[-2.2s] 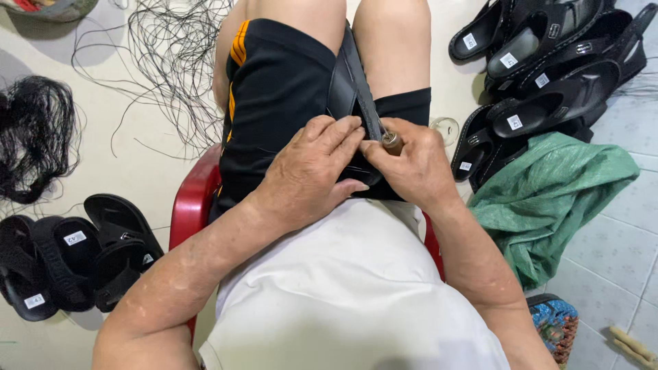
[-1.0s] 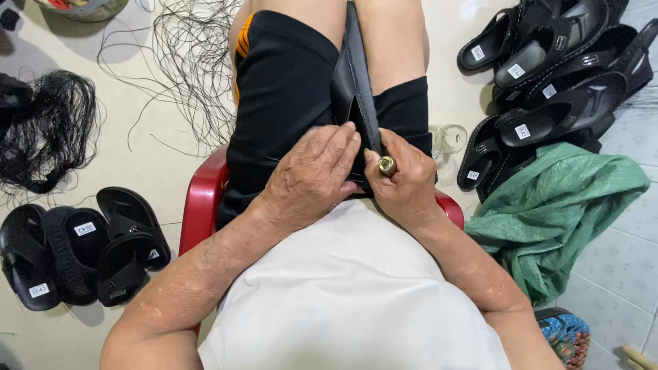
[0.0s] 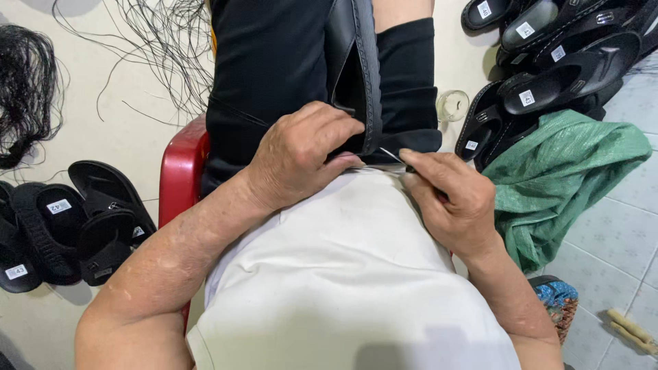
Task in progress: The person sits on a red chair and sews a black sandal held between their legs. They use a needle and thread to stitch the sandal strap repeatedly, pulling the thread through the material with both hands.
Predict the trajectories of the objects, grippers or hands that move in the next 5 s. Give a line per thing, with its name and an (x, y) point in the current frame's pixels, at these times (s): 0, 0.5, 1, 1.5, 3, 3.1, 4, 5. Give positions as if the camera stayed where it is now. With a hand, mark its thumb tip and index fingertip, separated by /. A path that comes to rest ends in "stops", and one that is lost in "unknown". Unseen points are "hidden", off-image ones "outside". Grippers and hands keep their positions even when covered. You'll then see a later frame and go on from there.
wooden-handled sewing awl: (405, 164) (397, 156) (396, 147) (387, 149) (432, 189) (434, 186) (418, 165) (466, 139)
black stitching thread: (247, 115) (247, 115) (247, 115) (247, 115) (386, 161) (384, 161) (364, 145) (374, 144)
left hand: (363, 157)/(362, 125) (363, 149)/(365, 123) (365, 151)/(363, 121) (359, 141)/(359, 133) (357, 133)/(361, 108) (353, 133)/(355, 108) (347, 124)/(347, 140) (349, 149)/(348, 157)
right hand: (406, 172)/(403, 153) (401, 163)/(396, 159) (406, 150)/(387, 148) (386, 148)/(380, 142) (405, 192)/(421, 172) (397, 185)/(416, 163) (371, 165)/(388, 139) (437, 167)/(412, 156)

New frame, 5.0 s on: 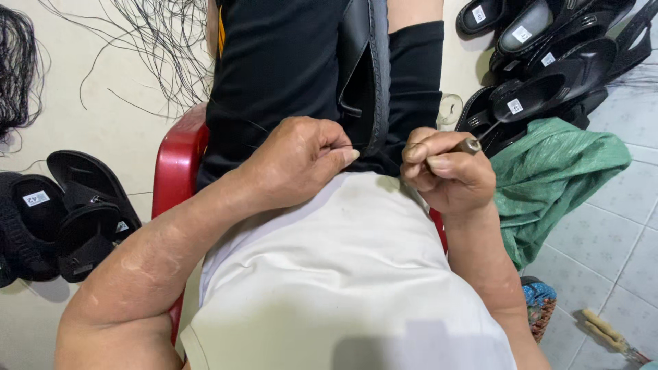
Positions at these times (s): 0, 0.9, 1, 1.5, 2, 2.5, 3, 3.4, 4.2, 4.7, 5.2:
wooden-handled sewing awl: (468, 146) (566, 139) (567, 142) (439, 140) (449, 148) (400, 162) (404, 154) (405, 147) (395, 149) (394, 144) (445, 184)
black stitching thread: (375, 147) (323, 120) (279, 96) (322, 120) (379, 152) (290, 135) (263, 122) (263, 122) (326, 136) (362, 143) (414, 156)
left hand: (351, 151)/(350, 159) (297, 85)/(278, 115) (214, 44)/(210, 62) (360, 147)/(367, 166) (358, 135)/(368, 143) (111, 80)/(99, 80) (366, 163)/(362, 130) (366, 161)/(362, 127) (357, 148)/(356, 154) (361, 147)/(360, 151) (378, 138)/(386, 129)
right hand: (437, 172)/(414, 160) (545, 129)/(547, 132) (545, 138)/(544, 135) (420, 135)/(384, 125) (410, 152)/(417, 171) (400, 172)/(401, 153) (412, 154)/(398, 153) (413, 146)/(397, 144) (395, 147)/(392, 145) (392, 152)/(396, 142) (437, 188)/(439, 171)

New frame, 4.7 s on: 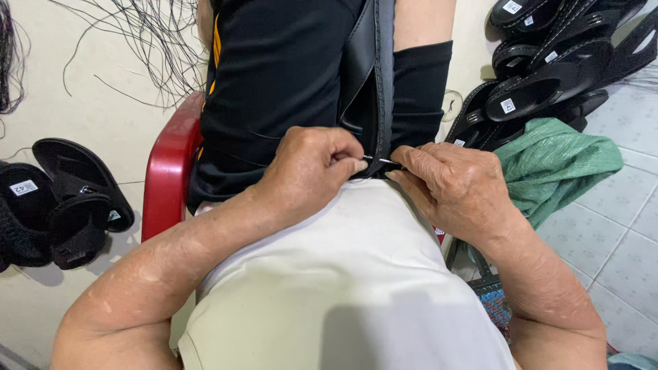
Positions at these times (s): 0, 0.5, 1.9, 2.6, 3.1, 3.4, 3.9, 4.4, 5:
wooden-handled sewing awl: (395, 162) (442, 202) (458, 209) (497, 128) (536, 137) (447, 164) (444, 155) (430, 173) (407, 163)
black stitching thread: (362, 158) (412, 178) (398, 181) (400, 150) (297, 118) (323, 132) (373, 160) (272, 132) (257, 137)
left hand: (360, 162)/(360, 165) (379, 156)/(387, 146) (364, 149)/(369, 157) (362, 153)/(361, 170) (233, 76)/(172, 1) (374, 199)/(373, 199) (354, 152)/(354, 173) (90, 69)/(95, 85) (375, 176)/(370, 139)
right hand: (392, 170)/(396, 160) (435, 206)/(438, 188) (408, 215)/(414, 214) (450, 113)/(452, 113) (516, 125)/(517, 116) (423, 170)/(391, 148) (407, 160)/(414, 176) (428, 178)/(428, 163) (416, 167)/(408, 161)

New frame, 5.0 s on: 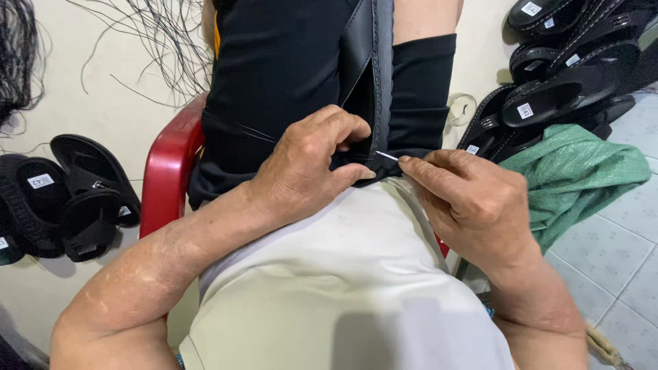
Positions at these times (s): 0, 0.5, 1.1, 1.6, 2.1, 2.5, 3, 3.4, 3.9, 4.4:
wooden-handled sewing awl: (405, 162) (393, 149) (392, 156) (394, 153) (446, 196) (433, 174) (494, 170) (423, 167) (579, 124) (467, 142)
black stitching thread: (255, 134) (255, 134) (255, 134) (361, 148) (415, 173) (375, 159) (378, 158) (362, 171) (288, 123) (355, 138)
left hand: (371, 176)/(366, 137) (364, 165)/(359, 138) (356, 164)/(345, 169) (360, 149)/(357, 148) (369, 140)/(379, 127) (354, 147)/(361, 142) (356, 160)/(356, 164) (370, 176)/(350, 191) (158, 55)/(128, 108) (359, 159)/(366, 178)
right hand: (414, 168)/(405, 161) (400, 151)/(386, 150) (399, 158)/(393, 153) (395, 156)/(394, 151) (446, 200)/(441, 189) (385, 169)/(394, 167) (459, 192)/(436, 181) (372, 160)/(368, 166) (556, 121)/(554, 120) (449, 142)/(422, 132)

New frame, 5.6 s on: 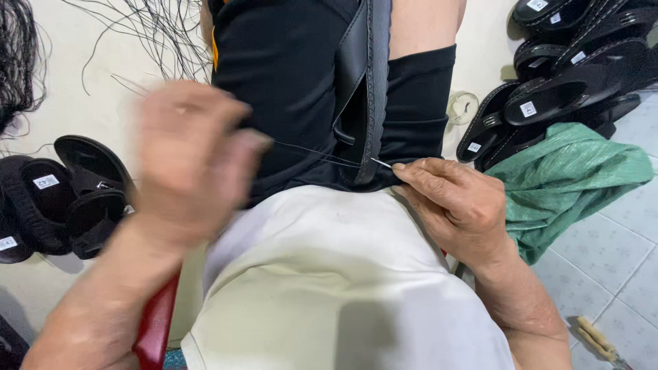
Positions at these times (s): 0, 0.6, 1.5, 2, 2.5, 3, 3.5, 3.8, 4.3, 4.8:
black sandal: (364, 78) (368, 79) (369, 66) (373, 50) stops
wooden-handled sewing awl: (399, 170) (407, 165) (392, 149) (400, 145) (452, 191) (439, 154) (478, 122) (443, 144) (555, 81) (531, 134)
black stitching thread: (308, 151) (259, 138) (258, 126) (361, 135) (414, 165) (386, 149) (379, 151) (363, 154) (374, 145) (315, 127)
left hand: (259, 131)/(238, 109) (367, 177)/(363, 143) (351, 153)/(346, 143) (355, 127)/(359, 112) (366, 140)/(375, 130) (370, 134)/(374, 139) (358, 152)/(364, 161) (353, 156)/(355, 157) (347, 133)/(342, 127) (304, 112)/(267, 23)
right hand: (399, 184)/(398, 170) (415, 170)/(404, 163) (388, 153)/(390, 145) (391, 147)/(392, 139) (442, 193)/(440, 179) (390, 173)/(401, 172) (441, 157)/(416, 151) (391, 169)/(382, 145) (509, 86)/(512, 76) (495, 123)/(491, 129)

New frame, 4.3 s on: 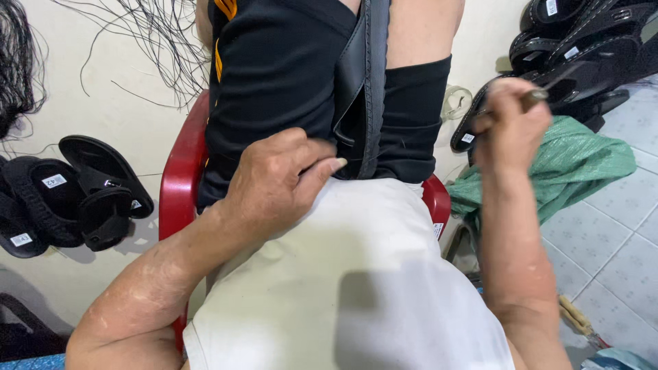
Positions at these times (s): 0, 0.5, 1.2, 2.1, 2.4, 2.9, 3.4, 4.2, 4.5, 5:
wooden-handled sewing awl: (533, 99) (511, 145) (448, 140) (397, 163) (406, 160) (373, 152) (381, 155) (406, 172) (431, 193) (421, 165)
black stitching thread: (365, 159) (310, 142) (362, 160) (332, 157) (267, 146) (304, 150) (345, 154) (373, 156) (396, 172) (374, 162)
left hand: (339, 161)/(335, 154) (300, 145)/(265, 64) (342, 163)/(338, 179) (331, 167)/(318, 132) (363, 176)/(361, 141) (356, 170)/(355, 139) (340, 158)/(347, 164) (358, 157)/(366, 150) (358, 149)/(362, 132) (358, 148)/(360, 155)
right hand: (491, 100)/(495, 91) (479, 133)/(475, 139) (411, 148)/(420, 169) (398, 174)/(393, 164) (414, 165)/(396, 159) (375, 153)/(367, 152) (378, 160)/(382, 157) (403, 178)/(403, 167) (426, 196)/(419, 184) (376, 179)/(383, 176)

